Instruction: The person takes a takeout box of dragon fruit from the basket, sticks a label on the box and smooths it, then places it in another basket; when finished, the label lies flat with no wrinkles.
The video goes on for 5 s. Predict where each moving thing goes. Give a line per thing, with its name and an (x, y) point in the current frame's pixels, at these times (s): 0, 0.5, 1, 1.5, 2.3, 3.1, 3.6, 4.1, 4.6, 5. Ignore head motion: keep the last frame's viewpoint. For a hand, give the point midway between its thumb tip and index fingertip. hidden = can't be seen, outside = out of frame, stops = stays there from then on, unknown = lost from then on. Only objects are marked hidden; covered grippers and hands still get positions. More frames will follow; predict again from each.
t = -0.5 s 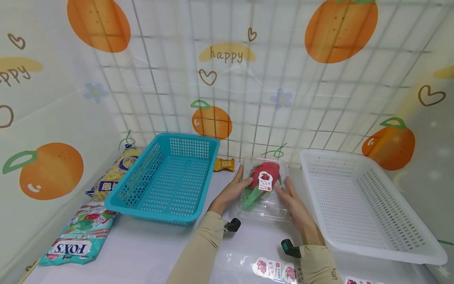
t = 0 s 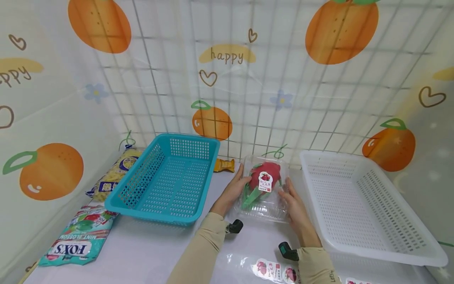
clear plastic takeout box of dragon fruit with label: (262, 187) (262, 184) (264, 181) (264, 179) (261, 177) (254, 176) (249, 176) (242, 176) (232, 175) (224, 174)
left hand: (244, 169) (244, 164) (245, 160) (243, 157) (240, 158) (232, 158) (227, 157) (221, 157) (211, 156) (204, 156)
right hand: (282, 184) (284, 180) (286, 177) (287, 173) (286, 171) (280, 170) (275, 170) (268, 170) (257, 169) (251, 169)

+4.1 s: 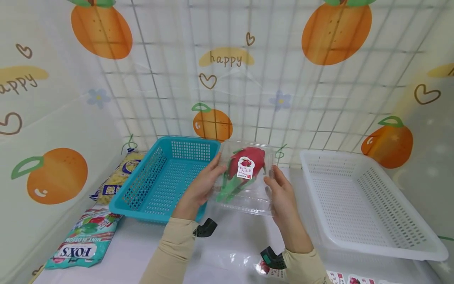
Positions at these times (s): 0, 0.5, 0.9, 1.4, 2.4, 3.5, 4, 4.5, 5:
clear plastic takeout box of dragon fruit with label: (243, 176) (233, 175) (226, 175) (218, 174) (205, 173) (183, 172) (177, 171) (171, 170) (171, 170)
left hand: (222, 158) (212, 157) (205, 157) (196, 157) (182, 158) (160, 157) (153, 156) (148, 155) (148, 156)
right hand: (268, 170) (258, 169) (251, 169) (243, 168) (230, 166) (206, 166) (198, 167) (184, 175) (183, 178)

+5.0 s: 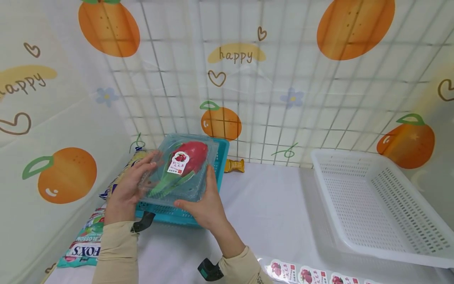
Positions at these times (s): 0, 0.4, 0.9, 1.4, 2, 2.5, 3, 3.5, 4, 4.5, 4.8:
left hand: (156, 156) (156, 158) (157, 160) (159, 162) (160, 163) (162, 168) (164, 173) stops

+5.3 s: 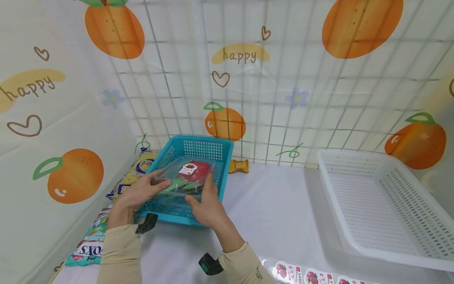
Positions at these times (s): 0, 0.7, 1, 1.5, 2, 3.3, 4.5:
left hand: (167, 176) (169, 177) (169, 177) (169, 180) (169, 182) (170, 186) (169, 189)
right hand: (198, 183) (199, 182) (199, 184) (198, 187) (198, 189) (197, 196) (194, 194)

